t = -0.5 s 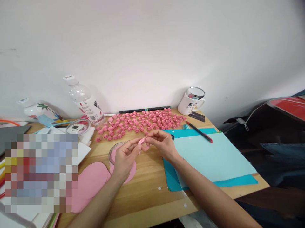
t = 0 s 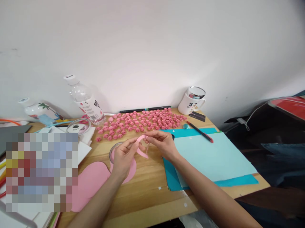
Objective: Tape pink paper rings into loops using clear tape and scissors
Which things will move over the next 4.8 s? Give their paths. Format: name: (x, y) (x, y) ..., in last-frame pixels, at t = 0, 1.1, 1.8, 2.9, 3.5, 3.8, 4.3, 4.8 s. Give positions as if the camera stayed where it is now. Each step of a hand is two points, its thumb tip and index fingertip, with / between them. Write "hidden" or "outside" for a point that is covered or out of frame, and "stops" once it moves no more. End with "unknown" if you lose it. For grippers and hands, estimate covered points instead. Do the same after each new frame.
pink paper spiral strip: (142, 144) (145, 146) (145, 146) (146, 148) stops
left hand: (139, 143)/(141, 140) (141, 143)/(141, 139) (142, 144)/(144, 137) (144, 144)/(146, 141) (143, 145)/(145, 140) (144, 146)/(146, 142) (143, 145)/(144, 141) (144, 146)/(145, 145)
right hand: (147, 139)/(146, 136) (148, 138)/(147, 134) (147, 141)/(149, 138) (147, 143)/(149, 138) (146, 145)/(148, 140) stops

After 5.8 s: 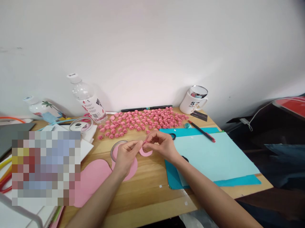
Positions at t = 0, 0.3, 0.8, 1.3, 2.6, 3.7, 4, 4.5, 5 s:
pink paper spiral strip: (145, 148) (147, 148) (140, 144) (147, 140) (141, 143) stops
left hand: (144, 143)/(146, 144) (145, 145)/(146, 147) (139, 140)/(140, 142) (145, 144)/(144, 144) (140, 141)/(138, 145) (141, 141)/(141, 141) stops
right hand: (144, 147)/(148, 143) (142, 151)/(149, 145) (142, 148)/(143, 143) (148, 136)/(150, 132) (142, 150)/(142, 150) (146, 142)/(144, 143) (144, 141)/(144, 142) (145, 141)/(145, 144) (144, 143)/(146, 140)

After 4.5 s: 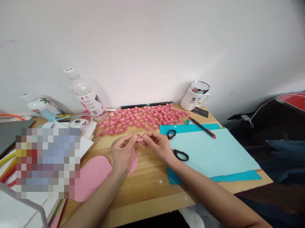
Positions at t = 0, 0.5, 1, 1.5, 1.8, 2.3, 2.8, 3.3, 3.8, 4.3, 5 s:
left hand: (139, 136)/(138, 137) (139, 136)/(138, 136) (141, 139)/(140, 137) (142, 140)/(141, 137) (142, 140)/(142, 138) (141, 141)/(142, 138) (143, 142)/(144, 139) (145, 144)/(143, 135) (143, 141)/(143, 137) (144, 142)/(140, 134) (142, 141)/(143, 137)

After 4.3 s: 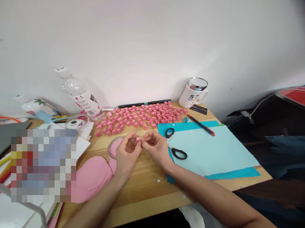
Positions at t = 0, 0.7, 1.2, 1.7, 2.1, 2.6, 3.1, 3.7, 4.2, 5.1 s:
pink paper spiral strip: (139, 140) (140, 139) (119, 129) (119, 138) (120, 139) (123, 139) (111, 133) (101, 134) (95, 133) (93, 133)
thin roll of tape: (117, 148) (117, 148) (120, 150) (133, 161) (126, 158) (134, 150) (122, 156) (118, 152) (115, 149) (113, 148)
black-handled scissors: (171, 145) (171, 145) (171, 145) (171, 145) (171, 145) (171, 145) (168, 144) (171, 141) (138, 162) (125, 161)
left hand: (141, 142)/(137, 134) (139, 141)/(140, 137) (117, 134)/(121, 126) (120, 139)/(121, 133) (121, 142)/(121, 136) (123, 140)/(123, 135) (111, 137)/(111, 131) (103, 136)/(101, 130) (95, 136)/(93, 130) (93, 138)/(90, 131)
right hand: (141, 141)/(144, 139) (140, 141)/(144, 141) (130, 156)/(125, 155) (132, 163)/(140, 163) (127, 162)/(130, 157) (138, 149)/(141, 159) (184, 151)/(168, 140) (174, 147)/(167, 137) (130, 176)/(133, 156) (115, 171)/(123, 166)

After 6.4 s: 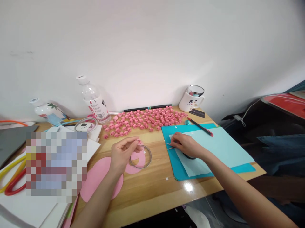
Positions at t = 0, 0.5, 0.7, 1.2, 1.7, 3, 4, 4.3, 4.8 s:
pink paper spiral strip: (139, 141) (140, 140) (140, 141) (141, 141) (141, 139) (140, 142) (140, 141) (139, 140) (133, 138)
left hand: (139, 142)/(139, 138) (139, 142)/(139, 138) (138, 142)/(138, 138) (139, 142)/(139, 138) (139, 143)/(140, 138) (141, 143)/(140, 139) (141, 142)/(140, 139) (140, 142)/(139, 139) (132, 137)/(130, 137)
right hand: (172, 142)/(173, 145) (148, 140)/(148, 144) (142, 140)/(142, 143) (144, 141)/(143, 144) (141, 142)/(145, 141) (143, 141)/(142, 143) (142, 141)/(141, 143) (142, 140)/(143, 144) (144, 145)/(143, 148)

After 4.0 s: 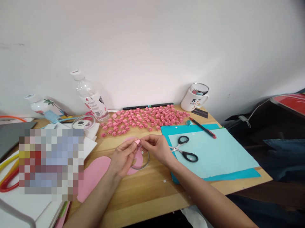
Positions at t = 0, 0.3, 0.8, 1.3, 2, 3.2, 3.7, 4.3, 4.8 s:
pink paper spiral strip: (137, 142) (136, 141) (130, 138) (135, 140) (137, 141) (138, 142) (136, 141) (137, 143) (136, 141)
left hand: (138, 143)/(138, 140) (137, 143)/(137, 139) (129, 137)/(127, 137) (133, 139)/(134, 138) (136, 140)/(136, 137) (140, 144)/(139, 141) (139, 145)/(138, 139) stops

